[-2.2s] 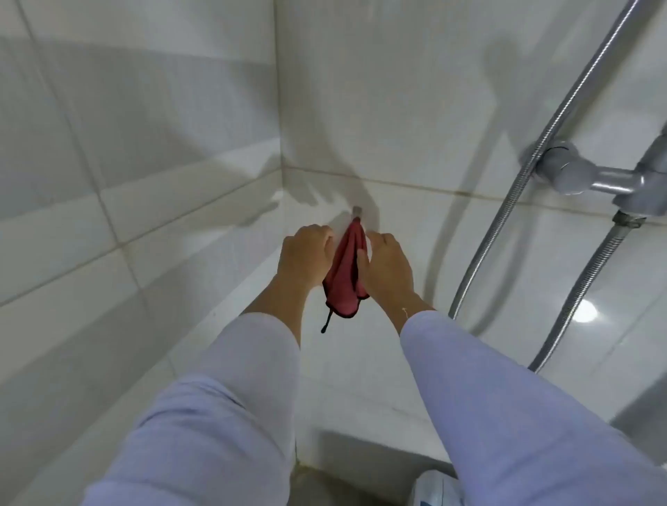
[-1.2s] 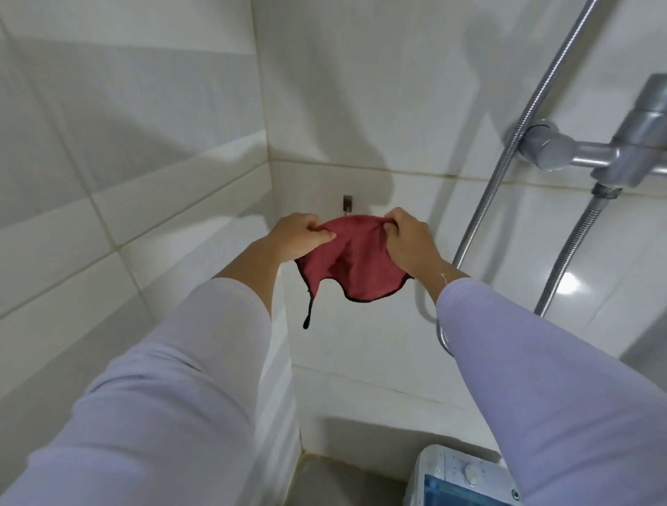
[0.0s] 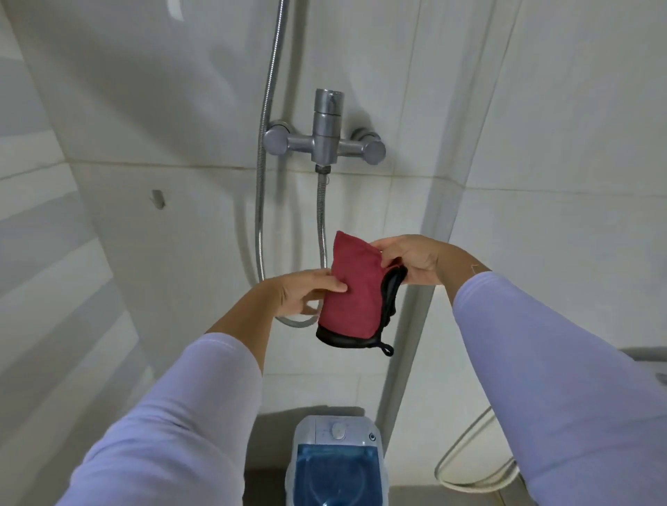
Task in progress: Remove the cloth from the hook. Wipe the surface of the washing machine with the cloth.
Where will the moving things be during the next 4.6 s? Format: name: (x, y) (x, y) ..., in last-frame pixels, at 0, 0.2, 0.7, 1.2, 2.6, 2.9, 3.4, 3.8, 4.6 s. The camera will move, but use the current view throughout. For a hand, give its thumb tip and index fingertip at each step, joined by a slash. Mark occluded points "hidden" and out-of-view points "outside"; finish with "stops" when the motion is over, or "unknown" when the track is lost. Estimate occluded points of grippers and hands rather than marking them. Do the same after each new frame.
red cloth with black trim: (357, 292) (387, 309) (376, 362) (350, 401) (376, 418) (367, 417) (364, 438) (369, 438) (379, 437)
left hand: (351, 293)/(354, 281) (381, 316)/(379, 313) (369, 340)/(378, 351) (343, 391)/(349, 392) (328, 441)/(328, 415) (326, 437)/(326, 418) (331, 437)/(326, 420) (343, 433)/(328, 417) (347, 437)/(328, 415)
right hand: (383, 269)/(357, 261) (411, 284)/(389, 276) (382, 360)/(373, 359) (349, 409)/(353, 390) (381, 424)/(375, 416) (374, 424)/(368, 414) (372, 441)/(363, 436) (373, 441)/(368, 436) (389, 449)/(380, 445)

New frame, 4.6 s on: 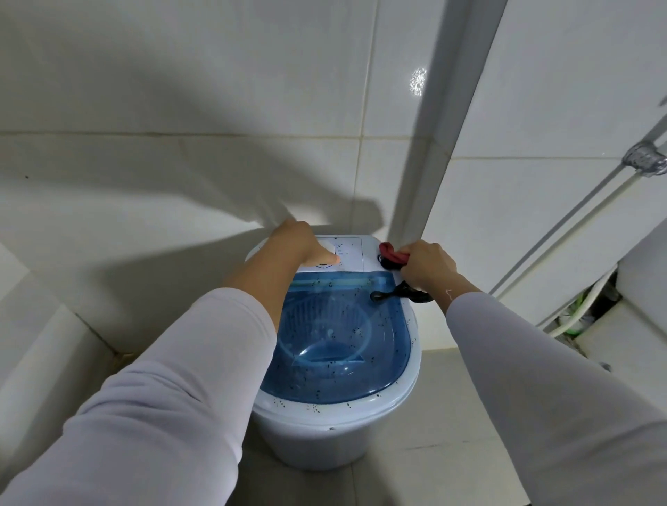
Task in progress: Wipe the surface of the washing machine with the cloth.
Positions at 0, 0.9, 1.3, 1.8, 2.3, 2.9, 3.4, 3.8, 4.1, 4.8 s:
red cloth with black trim: (394, 258) (405, 305) (412, 328) (412, 357) (392, 390) (335, 409) (306, 428) (377, 364) (323, 361) (301, 363)
left hand: (339, 255)/(303, 232) (345, 321)/(312, 255) (346, 326)/(311, 258) (346, 325)/(307, 261) (344, 325)/(306, 262) (344, 325)/(305, 265) (346, 323)/(305, 264) (272, 315)/(221, 290) (304, 396)/(217, 371) (322, 408)/(242, 374)
right hand: (415, 269)/(398, 268) (418, 314)/(414, 308) (425, 339)/(419, 331) (432, 375)/(419, 362) (405, 415)/(403, 397) (344, 433)/(345, 402) (317, 438)/(305, 418) (379, 385)/(360, 365) (327, 390)/(315, 367) (309, 356)/(284, 382)

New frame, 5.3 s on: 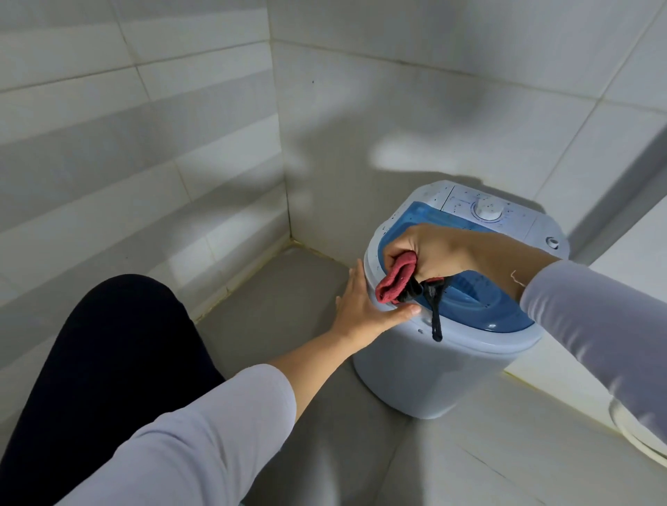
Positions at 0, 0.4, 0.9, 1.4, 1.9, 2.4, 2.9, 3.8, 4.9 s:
red cloth with black trim: (400, 279) (382, 263) (371, 234) (388, 202) (379, 237) (393, 216) (413, 186) (422, 194) (411, 188)
left hand: (427, 304)/(384, 260) (424, 306)/(387, 258) (395, 281)/(365, 261) (379, 248)/(353, 220) (380, 251)/(359, 214) (379, 253)/(359, 212) (378, 254)/(365, 211) (406, 213)/(391, 184) (407, 217)/(391, 187)
right hand: (416, 278)/(396, 278) (401, 260)/(380, 262) (383, 241)/(376, 237) (381, 207)/(375, 197) (392, 223)/(366, 224) (408, 202)/(388, 204) (429, 181)/(413, 184) (435, 190)/(423, 193) (408, 186)/(395, 187)

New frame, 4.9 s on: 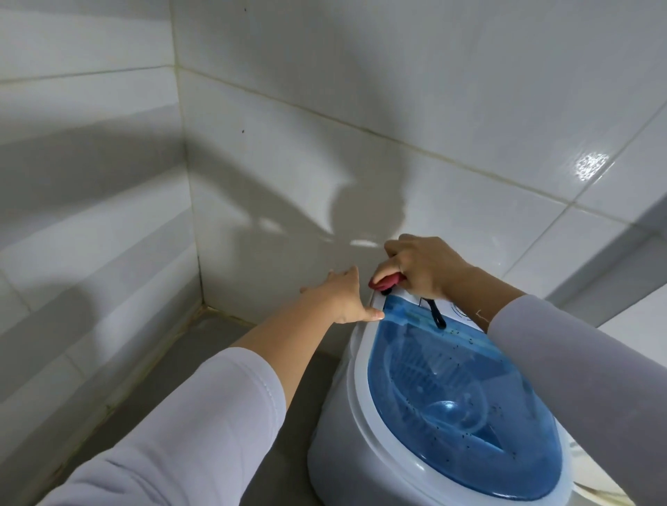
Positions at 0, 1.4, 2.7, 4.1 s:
red cloth with black trim: (388, 282) (438, 274) (491, 259) (495, 316)
left hand: (383, 314)/(351, 267) (396, 286)/(371, 246) (414, 283)/(387, 256) (425, 295)/(401, 258)
right hand: (384, 280)/(366, 277) (458, 277)/(440, 278) (475, 259)/(483, 262) (487, 312)/(489, 315)

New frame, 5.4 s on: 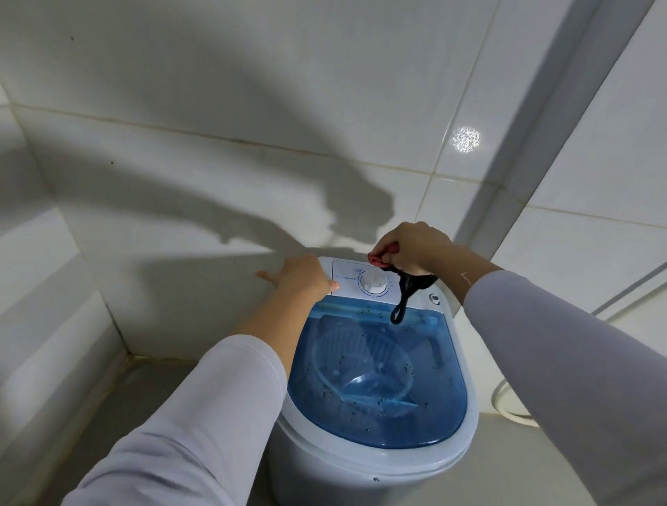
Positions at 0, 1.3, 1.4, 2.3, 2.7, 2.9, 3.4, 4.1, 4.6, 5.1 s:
red cloth with black trim: (388, 256) (381, 284) (384, 285) (340, 259) (295, 299) (289, 300) (294, 303) (326, 306) (359, 311) (399, 315)
left hand: (335, 283)/(311, 267) (334, 282)/(310, 266) (334, 282)/(310, 267) (296, 312)/(266, 289) (290, 347)/(260, 315) (291, 347)/(261, 315) (291, 347)/(257, 313) (290, 350)/(247, 305) (287, 348)/(244, 297) (289, 349)/(244, 298)
right hand: (386, 251)/(369, 254) (388, 276)/(374, 282) (390, 280)/(375, 283) (360, 260)/(324, 249) (311, 303)/(286, 279) (282, 300)/(288, 283) (318, 313)/(283, 293) (351, 314)/(312, 298) (380, 317)/(345, 303) (410, 330)/(388, 304)

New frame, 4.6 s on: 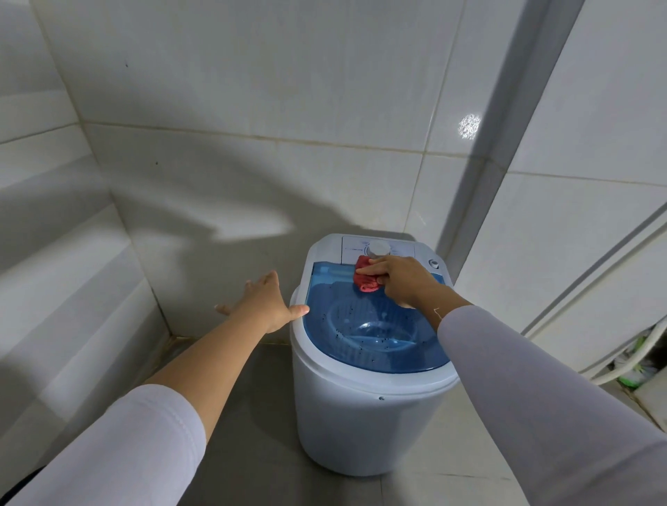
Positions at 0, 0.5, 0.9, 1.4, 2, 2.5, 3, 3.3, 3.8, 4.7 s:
red cloth with black trim: (367, 274) (403, 277) (433, 282) (392, 249) (310, 282) (323, 285) (354, 287) (374, 287) (421, 293) (317, 280)
right hand: (385, 279)/(355, 269) (412, 288)/(392, 269) (444, 283)/(427, 274) (410, 251)/(385, 238) (323, 286)/(298, 274) (337, 288)/(311, 277) (368, 291)/(342, 279) (386, 289)/(362, 279) (435, 298)/(410, 287) (334, 276)/(308, 272)

